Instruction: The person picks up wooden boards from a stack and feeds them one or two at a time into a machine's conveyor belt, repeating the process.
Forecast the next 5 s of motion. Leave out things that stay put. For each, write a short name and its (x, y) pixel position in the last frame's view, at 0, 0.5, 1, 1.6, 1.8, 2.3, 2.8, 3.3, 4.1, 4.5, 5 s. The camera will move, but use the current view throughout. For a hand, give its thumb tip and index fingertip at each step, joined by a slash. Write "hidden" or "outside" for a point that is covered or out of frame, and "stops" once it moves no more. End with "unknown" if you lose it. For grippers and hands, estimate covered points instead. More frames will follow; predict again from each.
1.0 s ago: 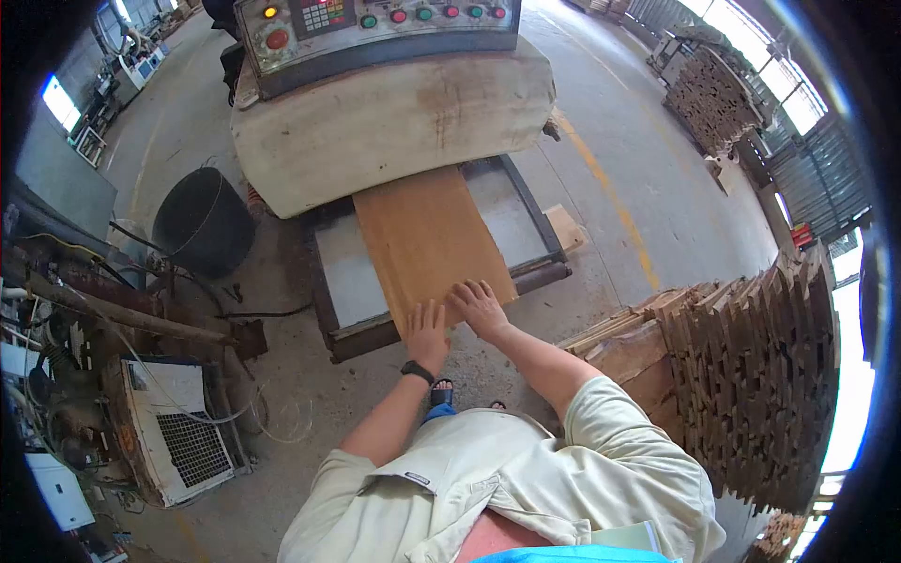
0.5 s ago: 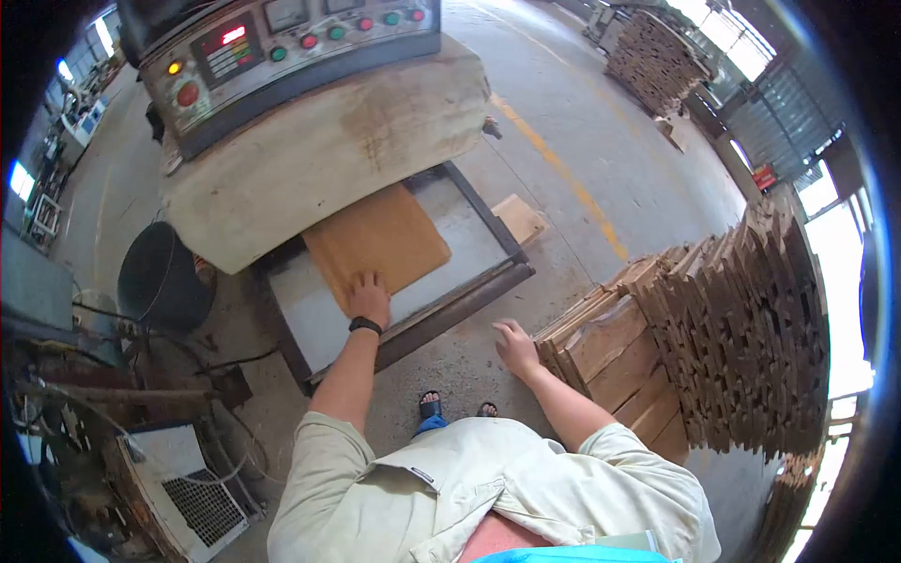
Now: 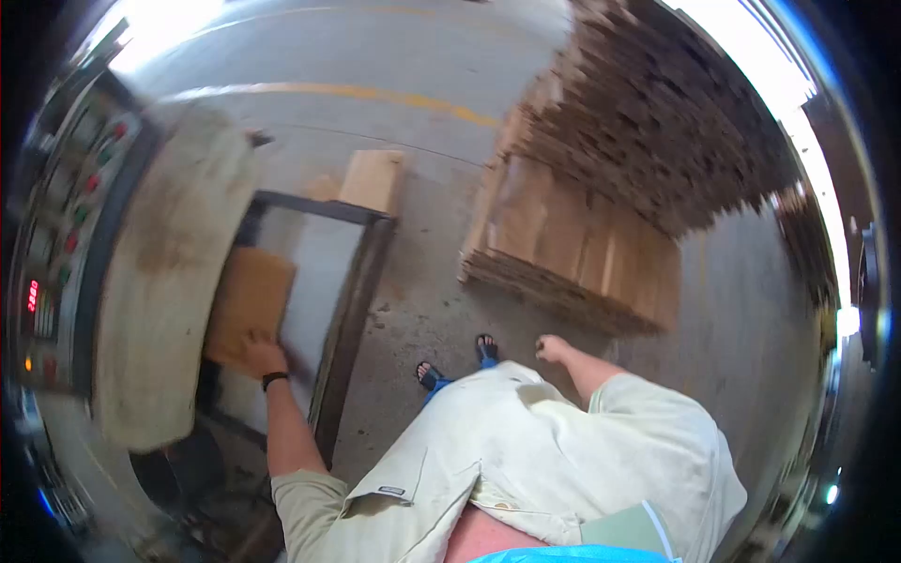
wide brown wooden board: (245, 303) (290, 300) (290, 300) hidden hidden hidden hidden hidden hidden hidden hidden
wooden board with pale edges: hidden hidden (720, 48) (720, 48) (714, 42) (716, 45) (740, 75) (739, 79) (731, 72) (725, 73) (709, 101)
wooden board with rough bark edge: hidden hidden (754, 90) (754, 90) (754, 90) (754, 90) (754, 90) (755, 91) (764, 115) (763, 115) (765, 179)
left hand: (270, 337)/(252, 328) (379, 301)/(366, 285) (525, 307)/(521, 292) (547, 225)/(542, 218) (545, 211)/(539, 203) (559, 212)/(554, 207) (749, 92)/(753, 103) (774, 104)/(767, 102) (760, 85)/(752, 83) (746, 84)/(740, 81) (711, 117)/(709, 113)
right hand: (536, 357)/(536, 347) (564, 370)/(565, 360) (631, 337)/(631, 329) (736, 107)/(736, 90) (736, 67)/(728, 51) (736, 66)/(730, 55) (763, 113)/(771, 96) (775, 118)/(771, 106) (788, 153)/(782, 148) (786, 137)/(781, 131) (774, 223)/(771, 213)

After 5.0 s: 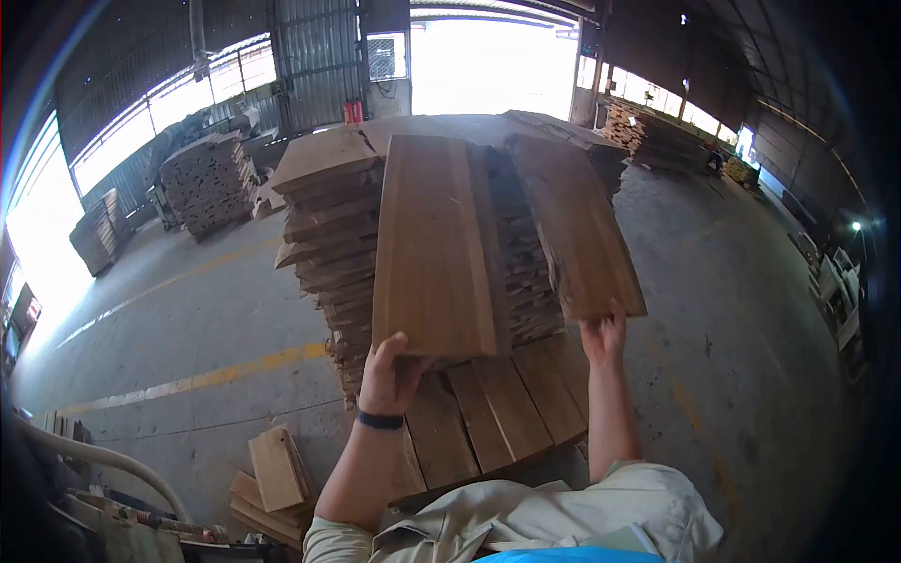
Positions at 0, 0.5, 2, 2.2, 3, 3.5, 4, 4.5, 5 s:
wooden board with pale edges: (436, 242) (445, 465) hidden hidden outside outside hidden hidden outside
wooden board with rough bark edge: (577, 228) (579, 421) outside outside outside outside outside outside outside
left hand: (402, 337)/(409, 313) (431, 507)/(431, 496) unknown
right hand: (614, 300)/(605, 283) (610, 424)/(602, 418) outside outside outside outside outside outside outside

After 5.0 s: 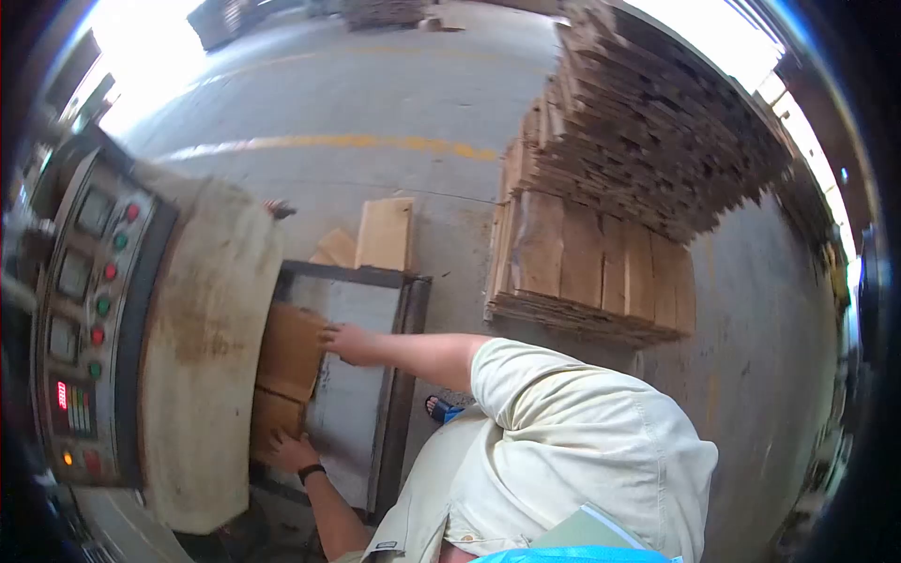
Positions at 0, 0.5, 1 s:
wooden board with pale edges: (276, 422) (319, 439) (319, 439)
wooden board with rough bark edge: (291, 350) (328, 360) (328, 360)
left hand: (305, 437)/(279, 429) (468, 369)/(460, 349) (592, 355)/(591, 339)
right hand: (341, 357)/(325, 347) (586, 398)/(582, 394) (617, 439)/(615, 436)

